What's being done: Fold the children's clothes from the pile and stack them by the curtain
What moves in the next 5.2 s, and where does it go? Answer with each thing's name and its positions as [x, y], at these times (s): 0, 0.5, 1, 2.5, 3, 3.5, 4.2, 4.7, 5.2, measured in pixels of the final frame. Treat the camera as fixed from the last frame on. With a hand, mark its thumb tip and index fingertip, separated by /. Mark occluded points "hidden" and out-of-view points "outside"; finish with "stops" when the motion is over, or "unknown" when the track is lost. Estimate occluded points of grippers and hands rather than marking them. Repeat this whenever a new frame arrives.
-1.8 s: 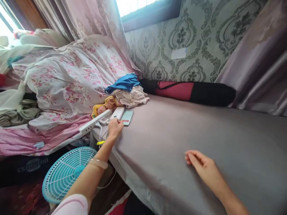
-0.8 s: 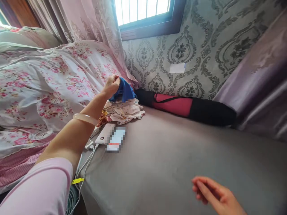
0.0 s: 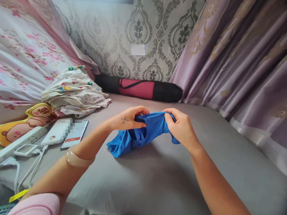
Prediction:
blue Pepsi child's T-shirt: [143, 132] [151, 146] [144, 150] [161, 114] [170, 108] [168, 92] [162, 112] [171, 103] [158, 153]
left hand: [146, 126]/[149, 117] [149, 125]/[156, 124] [151, 127]/[152, 127] [154, 52]/[138, 49] [159, 50]/[150, 59] [153, 45]/[150, 51] [149, 64]/[149, 66] [144, 49]/[143, 45] [146, 65]/[142, 68]
right hand: [167, 113]/[162, 113] [168, 124]/[167, 131] [153, 129]/[153, 126] [233, 64]/[224, 69] [228, 62]/[223, 67] [218, 55]/[211, 61] [202, 68]/[200, 73] [248, 61]/[236, 60] [239, 77]/[226, 84]

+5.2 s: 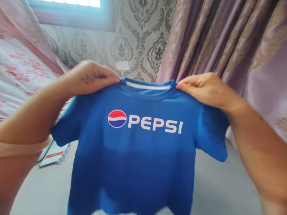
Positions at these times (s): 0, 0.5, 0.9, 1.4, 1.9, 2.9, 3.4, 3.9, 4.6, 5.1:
blue Pepsi child's T-shirt: [137, 149] [143, 157] [141, 149] [139, 146] [143, 144] [142, 146] [141, 142] [141, 141] [143, 141] [143, 143]
left hand: [119, 81]/[119, 82] [135, 121]/[134, 123] [133, 116]/[132, 117] [141, 116]/[141, 115] [151, 118]/[151, 118] [151, 118]/[150, 117] [116, 146]/[113, 145] [111, 164]/[110, 160] [110, 163]/[113, 157] [106, 148]/[105, 149]
right hand: [177, 87]/[175, 91] [157, 123]/[157, 125] [154, 118]/[155, 120] [160, 114]/[161, 123] [162, 121]/[165, 123] [168, 124]/[170, 125] [173, 155]/[173, 157] [171, 164]/[167, 159] [175, 164]/[173, 163] [176, 161]/[179, 167]

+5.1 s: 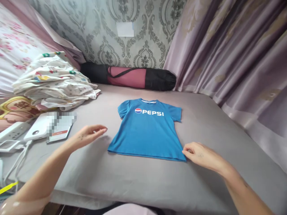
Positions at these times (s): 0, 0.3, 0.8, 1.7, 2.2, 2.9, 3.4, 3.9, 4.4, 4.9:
left hand: [108, 131]/[108, 131] [119, 104]/[117, 105] [124, 102]/[123, 100] [121, 101]/[119, 100] [111, 127]/[111, 127] unknown
right hand: [184, 150]/[187, 156] [152, 117]/[152, 123] [134, 105]/[136, 102] [132, 106]/[136, 102] [118, 129]/[120, 120] [182, 146]/[179, 148] [180, 150]/[182, 151] [150, 124]/[153, 116] [166, 125]/[163, 123] [162, 101]/[160, 101]

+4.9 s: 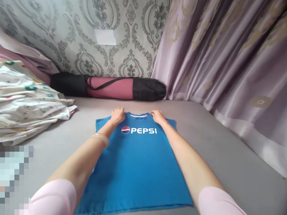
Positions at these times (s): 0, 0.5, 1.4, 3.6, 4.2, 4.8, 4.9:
left hand: [124, 113]/[125, 111] [121, 114]/[123, 113] [108, 123]/[108, 119] [174, 125]/[172, 123] [154, 111]/[154, 112] [147, 118]/[143, 113] [146, 120]/[143, 113]
right hand: [153, 113]/[151, 113] [154, 114]/[152, 113] [155, 121]/[155, 117] [180, 190]/[177, 184] [179, 203]/[168, 177] [173, 203]/[161, 196] [173, 202]/[163, 196]

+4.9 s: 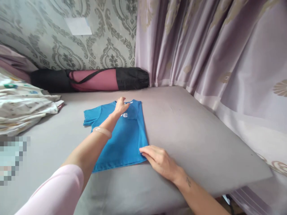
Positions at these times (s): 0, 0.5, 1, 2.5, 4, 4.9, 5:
blue Pepsi child's T-shirt: [119, 133] [114, 132] [115, 131] [114, 133] [114, 133] [111, 133] [111, 133]
left hand: [130, 105]/[127, 100] [136, 147]/[143, 143] [132, 148]/[135, 151] [143, 154]/[145, 143] [144, 158]/[145, 147] [144, 162]/[147, 147] [144, 161]/[147, 147]
right hand: [145, 154]/[138, 152] [145, 154]/[141, 152] [148, 148]/[145, 146] [138, 120]/[136, 116] [131, 115]/[128, 113] [140, 98]/[138, 98] [140, 99]/[138, 99]

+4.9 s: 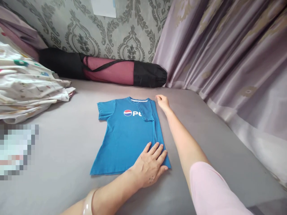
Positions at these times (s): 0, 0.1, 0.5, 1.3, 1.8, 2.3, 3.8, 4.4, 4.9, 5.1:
blue Pepsi child's T-shirt: [130, 133] [130, 133] [130, 134] [131, 134] [131, 134] [131, 134] [130, 136] [133, 133] [138, 134] [138, 133]
left hand: [168, 170]/[168, 153] [168, 168]/[168, 153] [165, 166]/[168, 154] [164, 164]/[167, 157] [148, 137]/[150, 136] [125, 137]/[125, 135] [106, 149]/[94, 159] [104, 156]/[105, 151] [114, 156]/[118, 153] [117, 158]/[121, 153]
right hand: [156, 98]/[153, 97] [156, 99]/[153, 98] [153, 102]/[153, 102] [145, 107]/[145, 102] [147, 119]/[151, 112] [147, 131]/[150, 121] [104, 113]/[104, 118] [105, 105]/[102, 106] [134, 105]/[134, 104] [132, 106]/[132, 105]

